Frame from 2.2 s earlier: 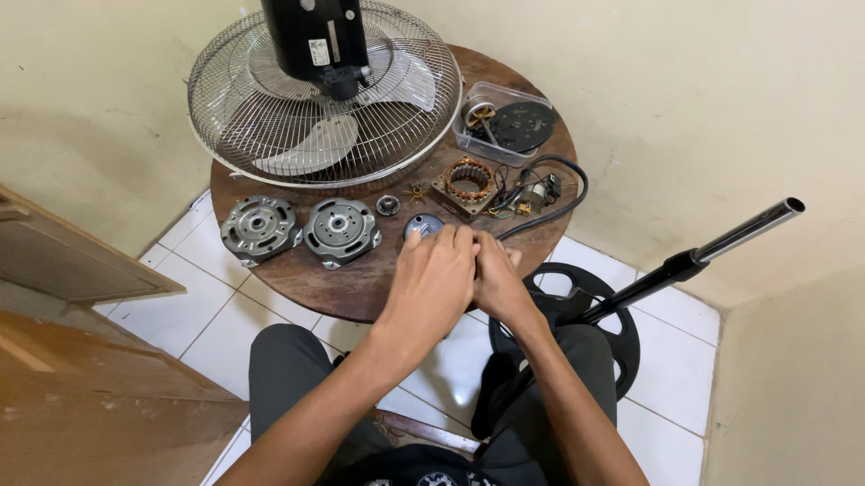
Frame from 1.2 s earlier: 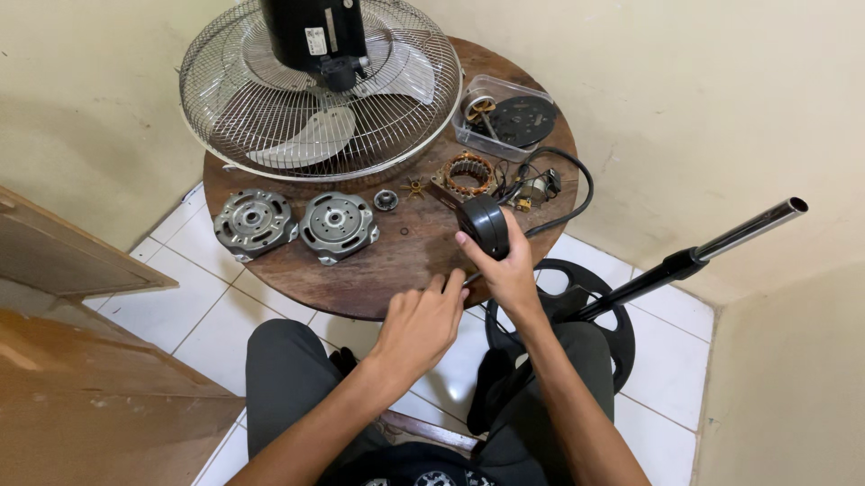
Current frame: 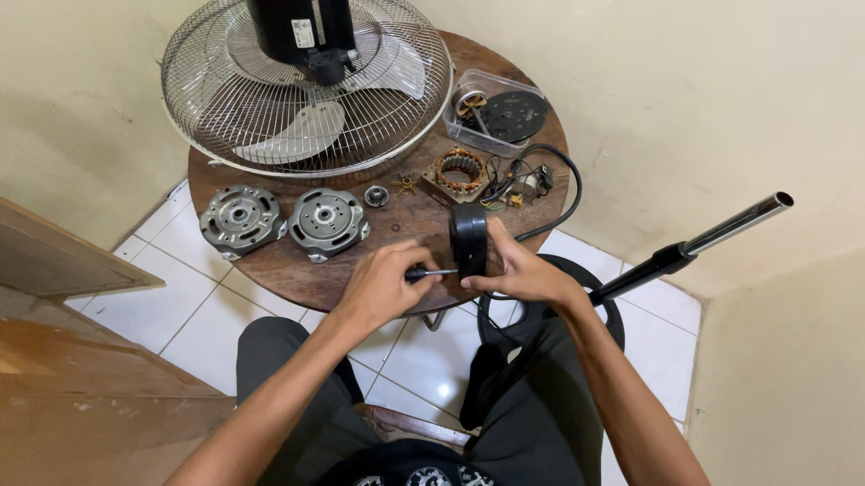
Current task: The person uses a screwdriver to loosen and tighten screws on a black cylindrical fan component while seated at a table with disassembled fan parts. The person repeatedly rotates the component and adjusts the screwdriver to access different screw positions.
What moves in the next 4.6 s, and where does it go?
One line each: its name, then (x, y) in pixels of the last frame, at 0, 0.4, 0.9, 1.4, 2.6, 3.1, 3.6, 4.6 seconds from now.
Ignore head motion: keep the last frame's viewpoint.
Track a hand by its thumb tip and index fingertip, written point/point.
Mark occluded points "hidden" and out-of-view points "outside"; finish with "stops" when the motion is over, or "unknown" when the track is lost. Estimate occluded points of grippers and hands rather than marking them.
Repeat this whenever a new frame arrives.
black oval plastic fan switch housing with cord: (469, 240) (466, 200) (433, 155) (423, 157) (470, 202) (475, 211) (473, 229) (460, 230)
black-handled screwdriver: (423, 273) (422, 242) (391, 216) (389, 228) (416, 252) (430, 251) (415, 261) (406, 258)
left hand: (435, 279)/(428, 269) (442, 248)/(430, 242) (417, 217)/(405, 208) (410, 227)/(395, 220) (440, 260)/(427, 238) (429, 257)/(419, 248) (428, 268)/(411, 265) (420, 266)/(408, 247)
right hand: (468, 287)/(465, 220) (462, 249)/(468, 187) (434, 192)/(433, 131) (441, 194)/(427, 139) (471, 252)/(474, 179) (466, 268)/(469, 194) (458, 281)/(467, 206) (458, 282)/(456, 214)

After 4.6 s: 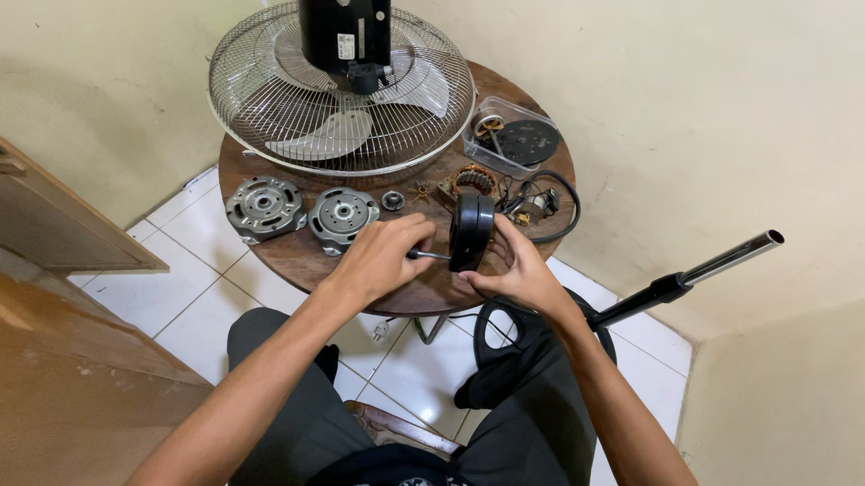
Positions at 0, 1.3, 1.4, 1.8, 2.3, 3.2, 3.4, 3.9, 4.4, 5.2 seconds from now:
black oval plastic fan switch housing with cord: (470, 232) (481, 269) (479, 271) (482, 243) (484, 246) (485, 246) (485, 249) (482, 233) (482, 222) (478, 218)
black-handled screwdriver: (418, 254) (436, 265) (438, 265) (436, 267) (433, 271) (433, 271) (429, 267) (426, 255) hidden hidden
left hand: (430, 263)/(421, 244) (442, 274)/(429, 267) (453, 274)/(438, 270) (450, 265)/(444, 259) (447, 277)/(438, 266) (443, 283)/(440, 262) (441, 275)/(434, 260) (435, 262)/(429, 246) (484, 245)/(465, 198) (473, 242)/(458, 203)
right hand: (464, 280)/(468, 218) (465, 289)/(480, 235) (464, 291)/(477, 238) (465, 285)/(481, 223) (467, 288)/(479, 228) (474, 288)/(479, 223) (470, 290)/(481, 225) (477, 268)/(479, 229) (498, 230)/(462, 227) (495, 232)/(472, 220)

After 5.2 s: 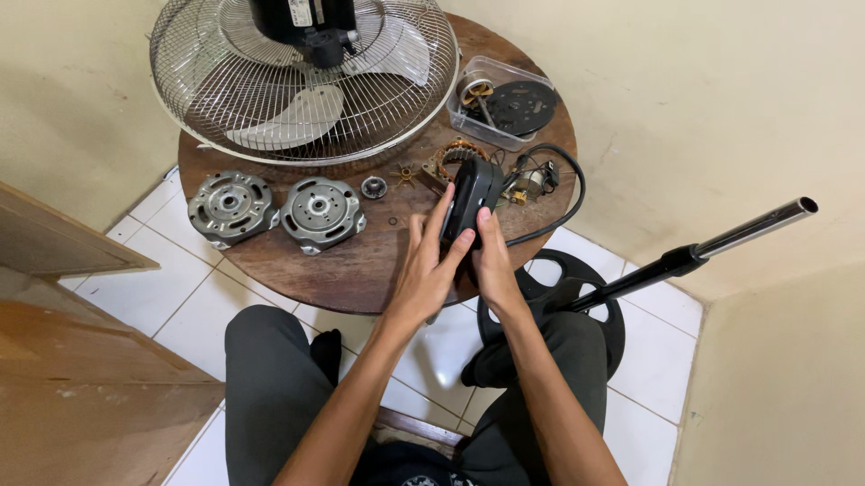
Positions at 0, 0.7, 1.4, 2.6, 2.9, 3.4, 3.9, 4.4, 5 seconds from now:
black oval plastic fan switch housing with cord: (472, 203) (472, 215) (497, 210) (505, 220) (490, 211) (495, 216) (498, 221) (521, 230) (518, 207)
black-handled screwdriver: hidden (430, 263) (446, 270) (440, 284) (441, 275) (442, 277) (447, 273) (462, 279) (463, 251)
left hand: (466, 232)/(447, 188) (431, 278)/(437, 253) (443, 287)/(453, 254) (449, 267)/(471, 265) (462, 283)/(450, 253) (458, 268)/(460, 263) (457, 277)/(451, 262) (481, 270)/(480, 269) (464, 265)/(461, 226)
right hand: (492, 216)/(466, 203) (503, 214)/(461, 218) (472, 224)/(484, 208) (476, 232)/(497, 200) (465, 226)/(485, 191) (467, 229)/(493, 190) (469, 233)/(495, 197) (488, 241)/(513, 198) (496, 214)/(520, 181)

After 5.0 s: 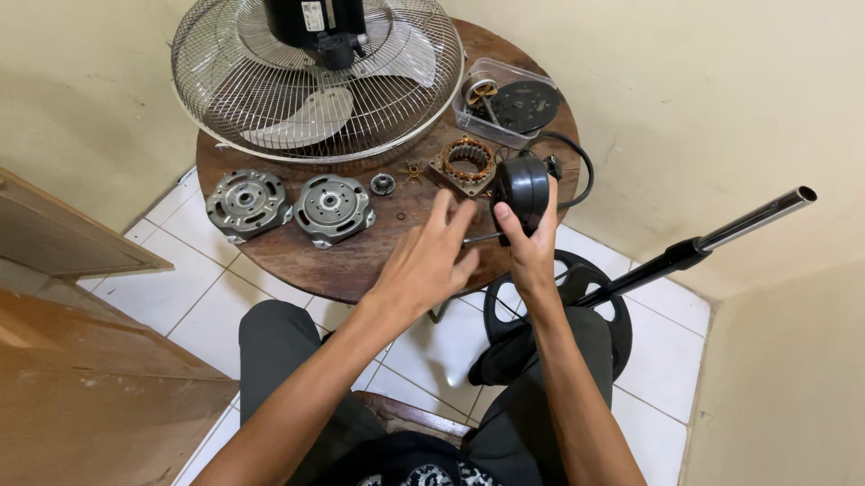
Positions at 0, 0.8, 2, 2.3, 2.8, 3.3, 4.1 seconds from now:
black oval plastic fan switch housing with cord: (520, 198) (501, 204) (503, 210) (494, 220) (499, 231) (502, 226) (511, 220)
black-handled screwdriver: (468, 242) (440, 243) (427, 224) (417, 221) (420, 220) (424, 212) (428, 213)
left hand: (468, 255)/(465, 218) (431, 239)/(437, 227) (395, 206)/(410, 194) (397, 201)/(406, 205) (396, 193)/(410, 181) (395, 190)/(400, 161) (412, 185)/(407, 169)
right hand: (498, 205)/(522, 174) (519, 216)/(500, 185) (480, 249)/(512, 188) (475, 266)/(491, 205) (469, 268)/(497, 212) (473, 265)/(503, 210) (481, 261)/(509, 209)

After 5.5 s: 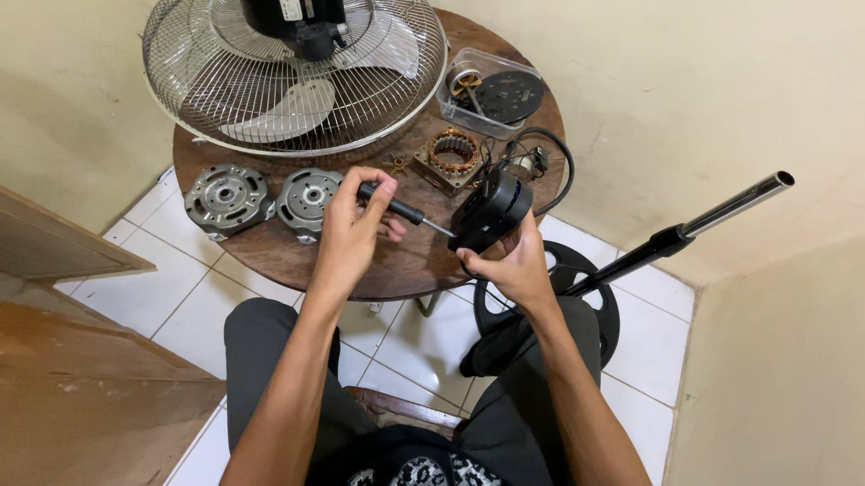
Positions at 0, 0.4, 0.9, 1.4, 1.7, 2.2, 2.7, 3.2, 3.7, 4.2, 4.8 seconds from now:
black oval plastic fan switch housing with cord: (491, 212) (493, 211) (494, 190) (477, 201) (474, 203) (483, 219) (475, 232) (445, 219) (423, 203) (453, 186) (475, 181)
black-handled screwdriver: (407, 212) (410, 213) (422, 230) (429, 253) (418, 250) (420, 250) (410, 256) (395, 254) (397, 251) (375, 215) (384, 202)
left hand: (390, 186)/(393, 186) (397, 189)/(387, 213) (430, 230)/(426, 221) (431, 241)/(438, 253) (437, 260)/(434, 243) (432, 257)/(425, 246) (430, 266)/(421, 263) (400, 268)/(404, 243) (398, 257)/(397, 247) (394, 223)/(385, 209) (401, 215)/(381, 207)
right hand: (463, 256)/(489, 200) (464, 255)/(489, 199) (483, 237)/(491, 193) (477, 251)/(478, 196) (478, 257)/(476, 203) (467, 270)/(478, 210) (458, 281)/(471, 215) (441, 267)/(447, 200) (427, 249)/(437, 198) (473, 210)/(487, 184) (500, 206)/(504, 193)

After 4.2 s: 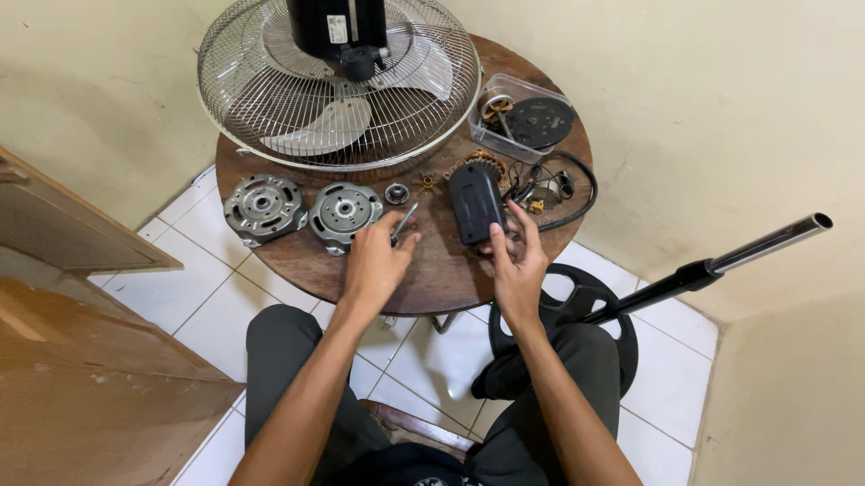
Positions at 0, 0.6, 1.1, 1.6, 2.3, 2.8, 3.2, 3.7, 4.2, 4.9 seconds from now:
black oval plastic fan switch housing with cord: (476, 204) (497, 199) (498, 201) (504, 203) (471, 224) (478, 217) (480, 219) (485, 244) (477, 219) (498, 222)
black-handled screwdriver: (399, 228) (408, 215) (411, 206) (428, 176) (412, 188) (460, 255) (443, 260) (422, 267) (425, 243) (435, 247)
left hand: (417, 236)/(408, 223) (423, 229)/(405, 220) (431, 215)/(423, 218) (436, 180)/(428, 175) (427, 192)/(411, 170) (447, 275)/(472, 247) (425, 277)/(466, 251) (424, 283)/(426, 259) (430, 251)/(430, 236) (450, 256)/(439, 238)
right hand: (495, 229)/(509, 203) (521, 225)/(526, 213) (522, 226)/(526, 215) (526, 229)/(529, 219) (498, 243)/(498, 221) (492, 259)/(494, 226) (488, 268)/(497, 233) (476, 288)/(479, 225) (474, 262)/(476, 214) (485, 267)/(497, 211)

